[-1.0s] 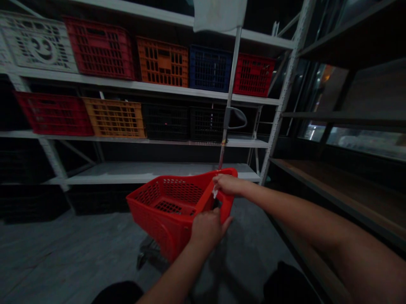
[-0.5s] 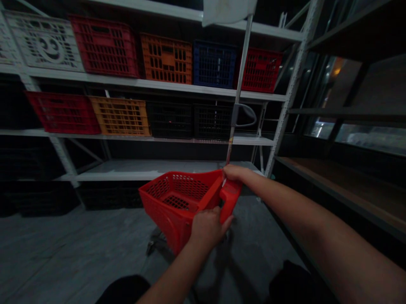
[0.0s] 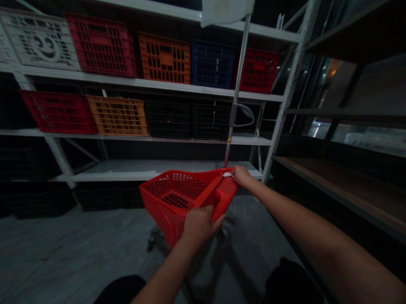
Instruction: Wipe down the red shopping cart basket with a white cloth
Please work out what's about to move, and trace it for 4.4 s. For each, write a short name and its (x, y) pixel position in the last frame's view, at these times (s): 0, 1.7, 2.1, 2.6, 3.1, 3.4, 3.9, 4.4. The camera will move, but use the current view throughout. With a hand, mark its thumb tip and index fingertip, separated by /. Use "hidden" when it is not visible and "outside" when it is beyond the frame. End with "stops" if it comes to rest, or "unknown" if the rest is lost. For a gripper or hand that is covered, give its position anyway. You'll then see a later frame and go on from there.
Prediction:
red shopping cart: (184, 205) (193, 201) (194, 200) (186, 207) (186, 208) (187, 210) (189, 208) (192, 206)
white cloth: (227, 175) (234, 181) (229, 177) (218, 191) (220, 191) (215, 189) (235, 187) (237, 189)
left hand: (223, 215)/(211, 215) (205, 216)/(200, 212) (196, 216)/(192, 211) (213, 202)/(200, 190) (210, 205)/(199, 192) (211, 205)/(199, 192) (204, 198)/(198, 191) (200, 196)/(196, 188)
right hand: (231, 175)/(228, 177) (234, 185)/(231, 179) (234, 180)/(228, 179) (220, 188)/(218, 191) (219, 191)/(218, 194) (216, 189)/(213, 192) (239, 189)/(235, 188) (242, 195)/(237, 191)

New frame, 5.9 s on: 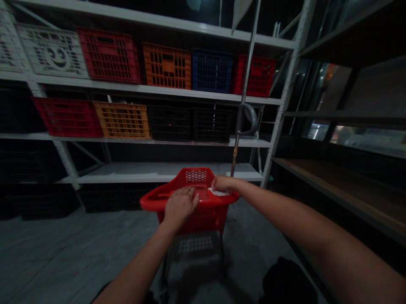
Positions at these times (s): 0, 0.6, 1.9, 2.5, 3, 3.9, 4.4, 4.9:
red shopping cart: (193, 204) (199, 204) (197, 198) (195, 203) (198, 207) (204, 212) (202, 219) (202, 216)
white cloth: hidden (237, 196) (212, 201) (210, 200) (205, 206) (202, 208) (185, 200) (168, 202)
left hand: (198, 195)/(196, 189) (193, 193)/(193, 187) (212, 205)/(202, 204) (199, 211)/(188, 215) (189, 216)/(182, 219) (187, 211)/(173, 217) (167, 216)/(154, 221) (163, 218)/(149, 221)

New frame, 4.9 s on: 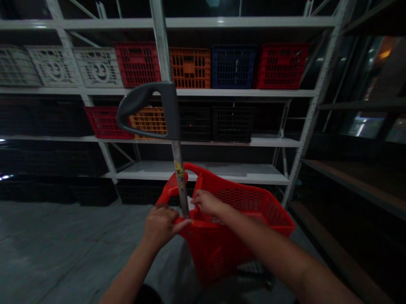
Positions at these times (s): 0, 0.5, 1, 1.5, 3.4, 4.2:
red shopping cart: (227, 221) (231, 223) (235, 225) (237, 227) hidden (232, 218)
white cloth: (191, 203) (192, 207) (207, 174) (197, 206) (272, 227) (231, 216)
right hand: (195, 204)/(193, 208) (197, 204)/(194, 206) (207, 170)/(207, 174) (201, 204)/(198, 207) (277, 232)/(270, 230) (235, 223)/(230, 222)

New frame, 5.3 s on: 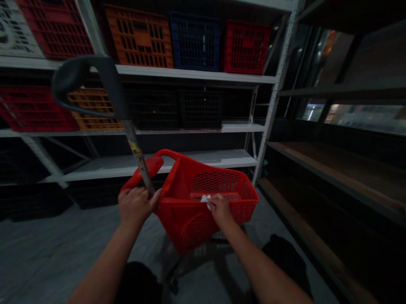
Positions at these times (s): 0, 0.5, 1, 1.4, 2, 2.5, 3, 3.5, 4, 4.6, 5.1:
white cloth: (206, 200) (245, 202) (202, 231) (218, 263) (213, 247) (205, 236) (206, 253) (201, 254) (194, 254) (173, 213) (174, 215)
left hand: (159, 191)/(150, 197) (153, 192)/(141, 184) (203, 236)/(205, 218) (218, 268)/(223, 250) (205, 237)/(208, 242) (203, 236)/(195, 233) (199, 248)/(194, 227) (201, 250)/(200, 248) (180, 257)/(172, 270) (141, 184)/(138, 186) (145, 186)/(141, 191)
right hand: (210, 203)/(205, 202) (248, 203)/(244, 203) (206, 223)/(207, 217) (209, 173)/(211, 175) (204, 185)/(203, 185) (209, 234)/(207, 232) (210, 238)/(213, 236) (204, 237)/(207, 237) (203, 223)/(202, 231) (174, 216)/(172, 214) (176, 206)/(173, 206)

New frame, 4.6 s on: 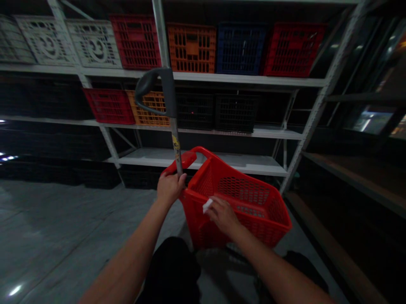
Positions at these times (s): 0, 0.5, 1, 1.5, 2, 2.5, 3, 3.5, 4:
red shopping cart: (230, 206) (229, 205) (230, 208) (230, 206) (226, 205) (228, 203) (226, 198) (217, 195) (217, 193)
white cloth: (207, 205) (207, 207) (225, 211) (208, 202) (247, 214) (221, 205) (270, 218) (257, 225) (254, 220)
left hand: (185, 174)/(180, 175) (187, 176)/(182, 180) (187, 177)/(182, 180) (188, 176)/(182, 179) (185, 175)/(179, 179) (188, 174)/(182, 177) (188, 172)/(179, 166) (238, 206)/(234, 209) (248, 211)/(242, 214)
right hand: (208, 209)/(206, 206) (210, 200)/(207, 199) (228, 206)/(221, 204) (212, 201)/(208, 197) (253, 215)/(247, 211) (226, 204)/(220, 200) (276, 219)/(269, 214) (264, 222)/(259, 222) (256, 220)/(254, 220)

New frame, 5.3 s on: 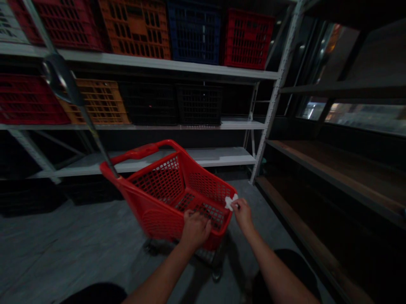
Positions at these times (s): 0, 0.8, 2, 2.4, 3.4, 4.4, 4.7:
white cloth: (231, 202) (228, 222) (212, 202) (209, 216) (203, 205) (205, 199) (197, 217)
left hand: (209, 220)/(208, 227) (205, 228)/(201, 235) (212, 232)/(206, 238) (205, 238)/(197, 245) (182, 248)/(177, 253) (196, 241)/(188, 244) (189, 245)/(182, 247)
right hand: (233, 204)/(231, 206) (231, 225)/(228, 227) (217, 202)/(216, 204) (214, 216)/(212, 216) (210, 203)/(209, 202) (206, 204)/(200, 203) (191, 231)/(185, 227)

